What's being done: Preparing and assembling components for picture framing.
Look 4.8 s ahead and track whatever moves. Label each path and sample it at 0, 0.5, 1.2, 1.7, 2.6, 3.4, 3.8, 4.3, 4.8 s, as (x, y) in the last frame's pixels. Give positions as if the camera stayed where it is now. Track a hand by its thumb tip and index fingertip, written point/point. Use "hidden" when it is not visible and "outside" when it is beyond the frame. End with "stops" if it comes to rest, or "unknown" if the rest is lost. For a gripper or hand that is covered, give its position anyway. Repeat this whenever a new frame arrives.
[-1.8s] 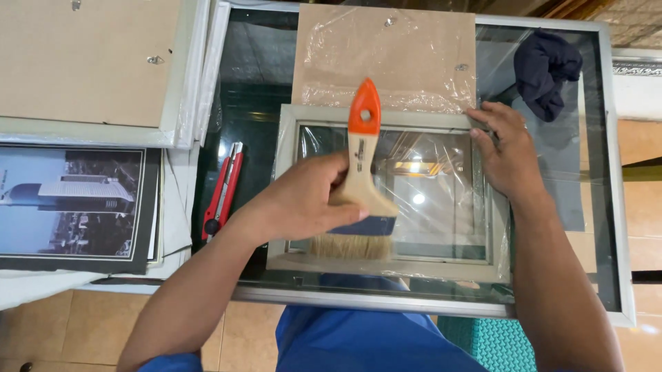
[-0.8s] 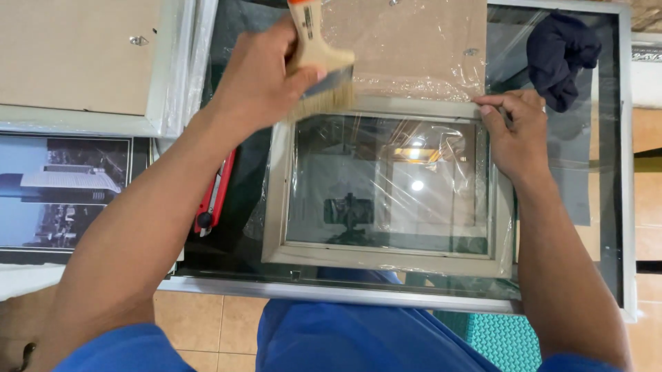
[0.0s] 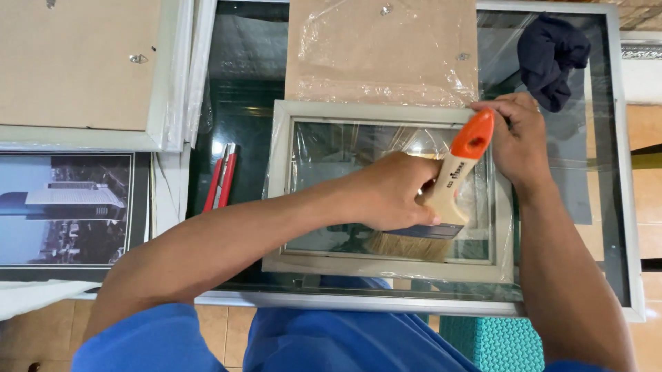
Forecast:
wide paintbrush with orange-tipped wooden handle: (443, 196) (479, 205) (483, 68) (385, 108) (363, 160) (353, 175) (405, 195) (253, 201) (306, 48)
left hand: (426, 209)/(437, 183) (463, 219)/(471, 194) (475, 99)/(480, 67) (390, 127)/(400, 96) (368, 177)/(384, 152) (356, 191)/(374, 168) (413, 210)/(421, 185) (267, 224)/(282, 192) (301, 86)/(310, 65)
right hand: (485, 115)/(477, 110) (485, 121)/(481, 103) (553, 96)/(502, 87) (526, 92)/(498, 90) (528, 92)/(499, 95) (519, 91)/(498, 96) (514, 92)/(494, 96) stops

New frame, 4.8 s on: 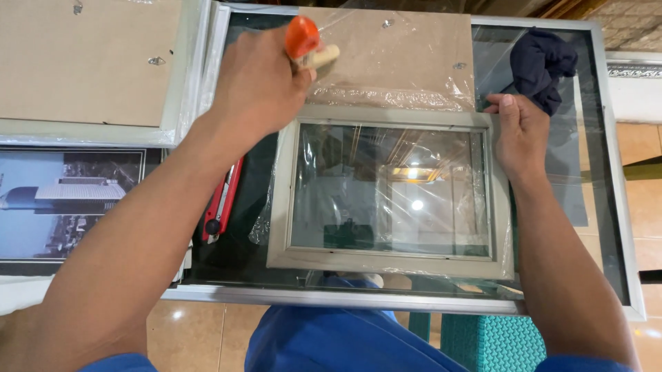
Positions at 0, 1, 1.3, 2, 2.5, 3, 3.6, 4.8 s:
wide paintbrush with orange-tipped wooden handle: (312, 56) (396, 63) (417, 188) (440, 66) (473, 77) (508, 107) (476, 120) (297, 253)
left hand: (308, 90)/(316, 72) (384, 92)/(395, 75) (402, 203)/(416, 195) (426, 98)/(451, 73) (459, 114)/(477, 94) (502, 130)/(511, 108) (483, 124)/(492, 96) (310, 259)/(323, 245)
right hand: (504, 100)/(490, 103) (503, 99)/(488, 103) (504, 99)/(489, 102) (503, 103)/(488, 106) (509, 102)/(491, 113) (529, 103)/(498, 104) (530, 98)/(493, 99) (490, 109)/(484, 104)

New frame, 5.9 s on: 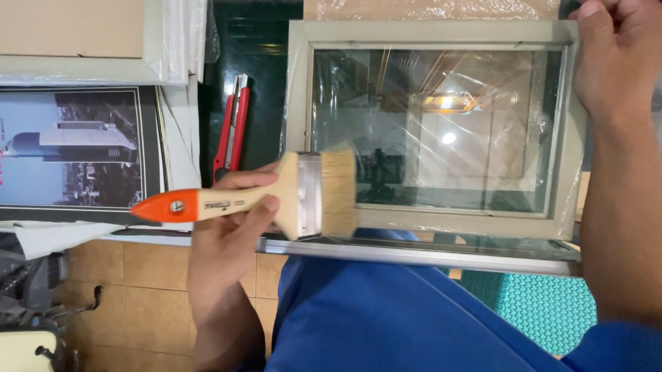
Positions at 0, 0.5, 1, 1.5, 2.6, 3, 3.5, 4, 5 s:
wide paintbrush with orange-tipped wooden handle: (264, 198) (496, 180) (250, 157) (479, 140) (407, 72) (317, 41) (515, 56) (332, 159) (488, 62)
left hand: (276, 205)/(273, 180) (510, 198)/(508, 162) (282, 169)/(279, 138) (487, 158)/(489, 125) (413, 86)/(418, 48) (331, 49)/(328, 26) (519, 60)/(533, 28) (331, 164)/(348, 167) (483, 79)/(501, 63)
right hand: (592, 7)/(580, 10) (590, 11)/(579, 14) (590, 13)/(582, 10) (596, 8)/(586, 1) outside/(588, 4) outside/(584, 4) outside/(584, 5) outside/(583, 1) outside/(583, 2)

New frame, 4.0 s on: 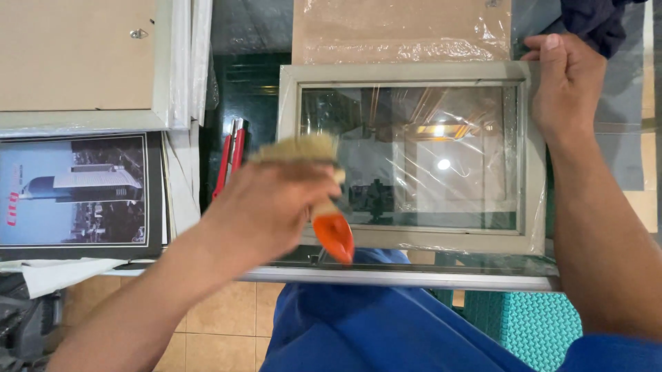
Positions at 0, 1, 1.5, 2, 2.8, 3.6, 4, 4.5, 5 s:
wide paintbrush with orange-tipped wooden handle: (316, 188) (439, 103) (480, 210) (521, 228) (627, 249) (247, 105) (227, 147) (227, 203) (398, 155)
left hand: (314, 193)/(330, 195) (437, 117)/(450, 103) (476, 211)/(474, 210) (486, 238)/(487, 236) (595, 265)/(593, 251) (259, 96)/(248, 92) (238, 139)/(225, 133) (226, 209)/(212, 200) (412, 162)/(403, 147)
right hand: (551, 39)/(530, 44) (551, 40)/(529, 44) (557, 40)/(531, 45) (554, 40)/(529, 48) (638, 34)/(568, 20) (509, 77)/(507, 63) (512, 76)/(509, 61) stops

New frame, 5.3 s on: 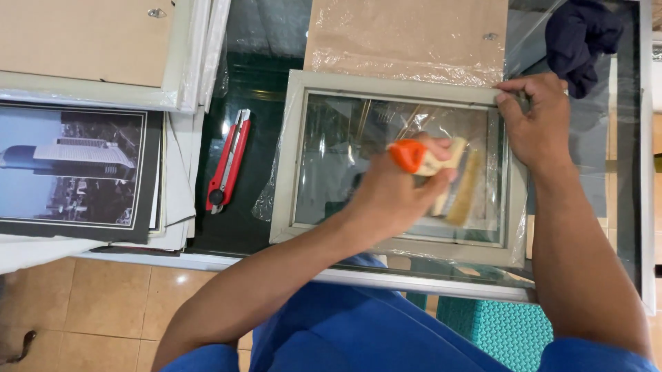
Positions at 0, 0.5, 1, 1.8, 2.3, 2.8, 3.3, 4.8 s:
wide paintbrush with orange-tipped wooden handle: (437, 168) (270, 218) (453, 181) (425, 158) (272, 142) (421, 127) (272, 110) (305, 228)
left hand: (441, 180)/(441, 165) (277, 215)/(267, 207) (454, 187)/(457, 173) (433, 165)/(430, 150) (287, 142)/(284, 132) (425, 135)/(425, 119) (287, 111)/(285, 99) (304, 244)/(324, 234)
right hand: (503, 100)/(500, 91) (502, 101)/(500, 94) (504, 99)/(502, 93) (506, 99)/(502, 95) (506, 99)/(502, 95) (512, 93)/(502, 95) (513, 94)/(503, 94) (514, 88)/(502, 93)

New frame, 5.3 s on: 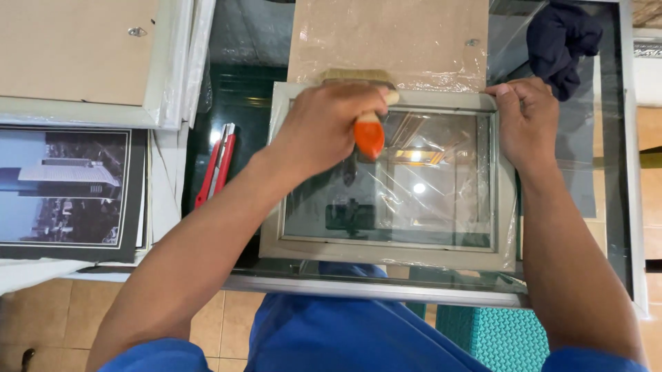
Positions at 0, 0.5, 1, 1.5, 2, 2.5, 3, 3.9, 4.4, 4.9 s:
wide paintbrush with orange-tipped wooden handle: (365, 109) (363, 280) (412, 103) (401, 120) (450, 232) (446, 199) (551, 103) (490, 214) (431, 192) (534, 123)
left hand: (363, 118)/(379, 110) (363, 289)/(374, 286) (415, 113)/(424, 106) (405, 132)/(413, 124) (459, 254)/(443, 224) (329, 67)/(312, 48) (288, 93)/(284, 93) (295, 93)/(286, 98) stops
right hand: (500, 89)/(488, 92) (498, 90)/(487, 95) (499, 91)/(488, 94) (494, 90)/(484, 95) (496, 105)/(492, 97) (439, 231)/(428, 206) (530, 108)/(544, 86) (481, 225)/(463, 212) (421, 199)/(414, 194) (511, 153)/(533, 124)

